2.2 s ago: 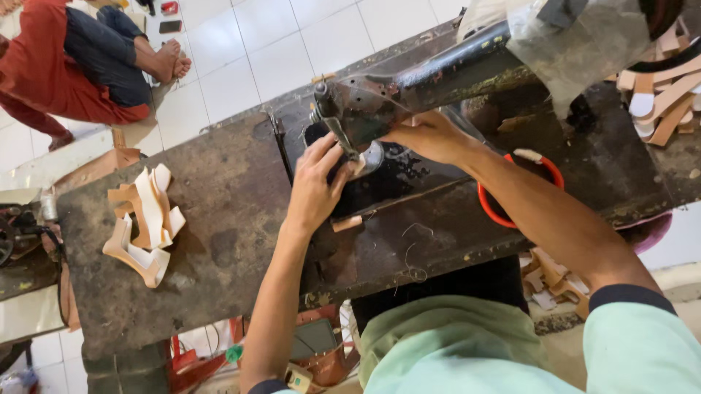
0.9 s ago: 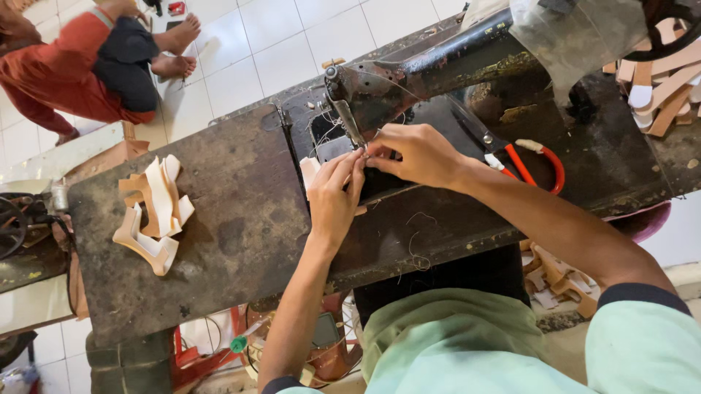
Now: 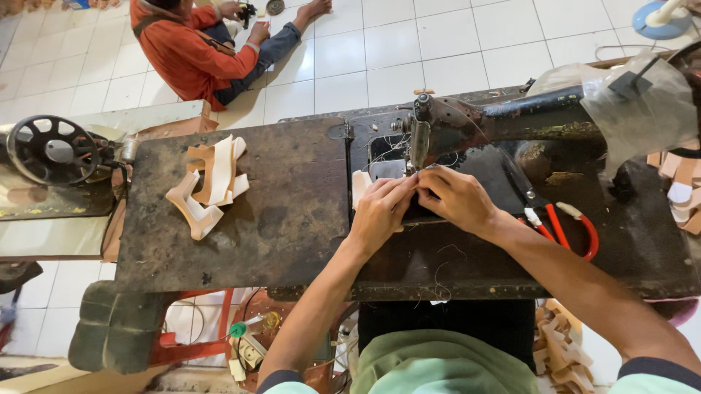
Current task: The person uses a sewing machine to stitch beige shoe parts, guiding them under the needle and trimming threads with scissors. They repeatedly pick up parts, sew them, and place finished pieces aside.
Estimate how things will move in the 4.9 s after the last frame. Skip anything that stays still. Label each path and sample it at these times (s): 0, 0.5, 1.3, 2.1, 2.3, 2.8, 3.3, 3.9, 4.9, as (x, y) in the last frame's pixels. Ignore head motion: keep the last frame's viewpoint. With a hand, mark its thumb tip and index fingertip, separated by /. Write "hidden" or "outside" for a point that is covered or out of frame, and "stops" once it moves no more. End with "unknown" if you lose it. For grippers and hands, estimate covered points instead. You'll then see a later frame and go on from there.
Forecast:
beige curved shoe upper: (361, 186) (359, 191) (369, 186) (365, 199) (363, 194) (370, 160) (371, 167) (375, 157) (381, 176)
left hand: (410, 196)/(416, 174) (410, 199)/(412, 184) (416, 211)/(414, 197) (419, 208)/(407, 196) (417, 205)/(400, 191) (401, 196)/(389, 184) (365, 167)/(352, 148) (361, 157)/(343, 141) (359, 194)/(352, 184)
right hand: (420, 195)/(423, 185) (420, 201)/(427, 196) (433, 204)/(430, 197) (440, 182)/(440, 182) (460, 210)/(460, 172) (653, 170)/(676, 159) unknown

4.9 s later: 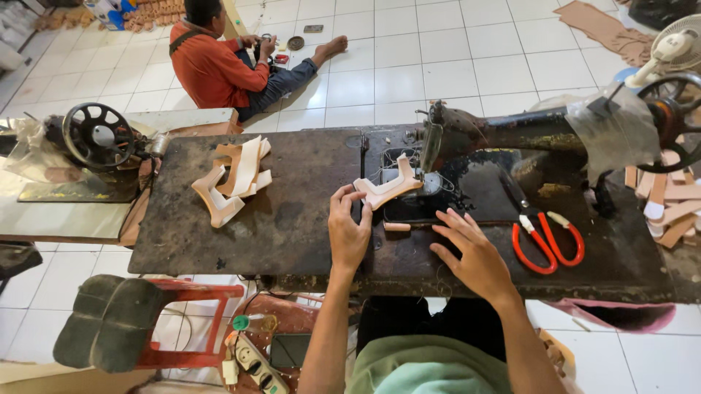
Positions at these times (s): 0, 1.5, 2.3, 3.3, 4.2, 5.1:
beige curved shoe upper: (389, 188) (383, 202) stops
beige leather strip: hidden hidden hidden hidden (651, 200) (595, 211)
left hand: (368, 204)/(362, 195) (529, 250)/(536, 240) (545, 246)/(547, 241) (548, 247)/(549, 242) (548, 247)/(549, 243) (542, 248)/(545, 244)
right hand: (433, 248)/(436, 228) (682, 217)/(692, 211) (689, 203)/outside outside (670, 210)/(680, 204) (584, 234)/(598, 225)

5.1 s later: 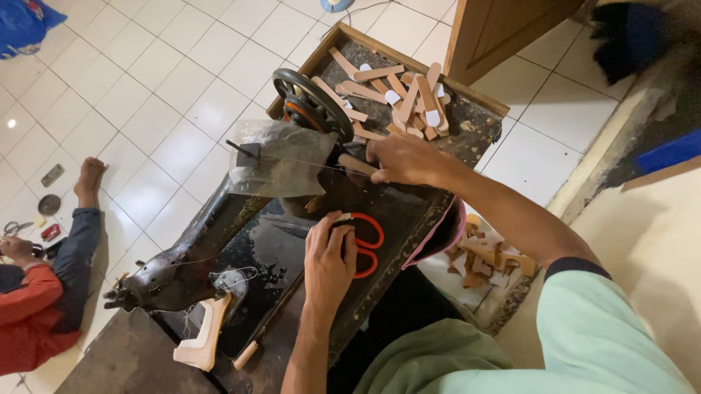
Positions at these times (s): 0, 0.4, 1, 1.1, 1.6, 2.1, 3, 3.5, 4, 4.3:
beige leather strip: (343, 62) (343, 62) (343, 62) (343, 62) (343, 62) (343, 62) (355, 48) (358, 60) (347, 56) hidden
beige leather strip: (356, 165) (379, 141) (379, 141) hidden hidden hidden hidden hidden hidden hidden
right hand: (370, 181)/(372, 165) (379, 115)/(390, 106) (372, 130)/(378, 119) (373, 142)/(376, 133) (386, 117)/(386, 114) (378, 104)/(383, 106) (382, 83)/(393, 90) (355, 60)/(354, 53) (345, 59)/(355, 61) (407, 92)/(424, 89)

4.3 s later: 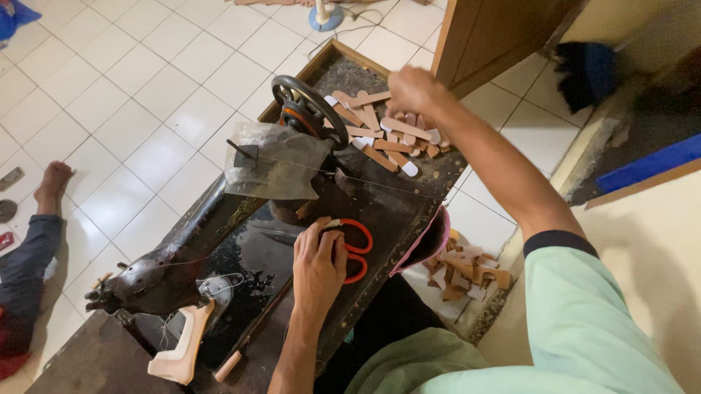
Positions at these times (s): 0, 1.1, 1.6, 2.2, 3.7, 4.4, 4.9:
right hand: (393, 108)/(409, 107) (431, 102)/(435, 98) (426, 110)/(431, 104) (411, 150)/(420, 135) (405, 148)/(408, 133) (418, 143)/(416, 132) (387, 129)/(390, 119)

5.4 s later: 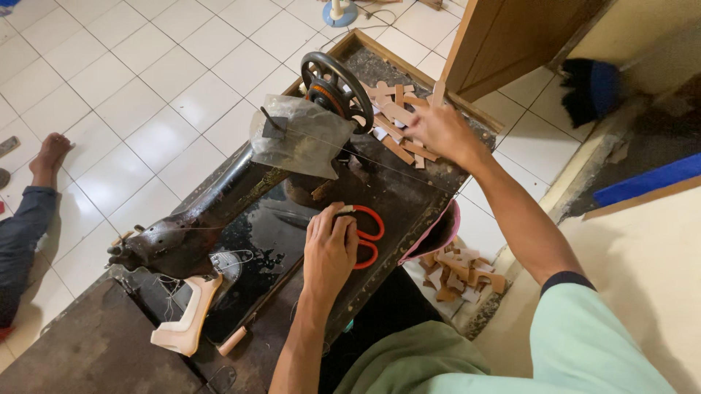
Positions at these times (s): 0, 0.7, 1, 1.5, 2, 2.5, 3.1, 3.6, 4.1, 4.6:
tan strip with white tip: hidden hidden hidden hidden hidden (420, 107) (416, 157) stops
right hand: (407, 136)/(412, 132) (404, 143)/(407, 142) (397, 155)/(405, 154) (393, 153)/(401, 151) (400, 92)/(395, 92) (426, 119)/(437, 113) (432, 111)/(430, 100) (433, 103)/(434, 101) (441, 121)/(441, 113) (459, 119)/(457, 115)

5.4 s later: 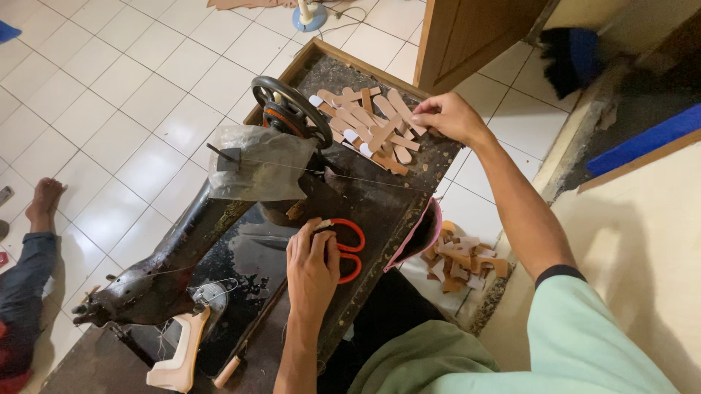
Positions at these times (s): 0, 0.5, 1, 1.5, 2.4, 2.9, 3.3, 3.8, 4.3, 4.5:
beige leather strip: hidden hidden hidden hidden hidden hidden hidden (329, 69) (320, 53) (337, 64)
left hand: (332, 237)/(330, 233) (331, 236)/(329, 232) (332, 237)/(330, 233) (330, 240)/(328, 234) (323, 244)/(320, 237) (319, 245)/(317, 239) (322, 242)/(320, 236) (326, 239)/(324, 233) stops
right hand: (415, 119)/(416, 118) (363, 96)/(362, 93) (389, 83)/(394, 79) (417, 115)/(419, 109) (334, 120)/(338, 118) (325, 104)/(336, 107) (311, 111)/(312, 109) (331, 85)/(339, 83) (317, 76)/(325, 64) (338, 73)/(347, 77)

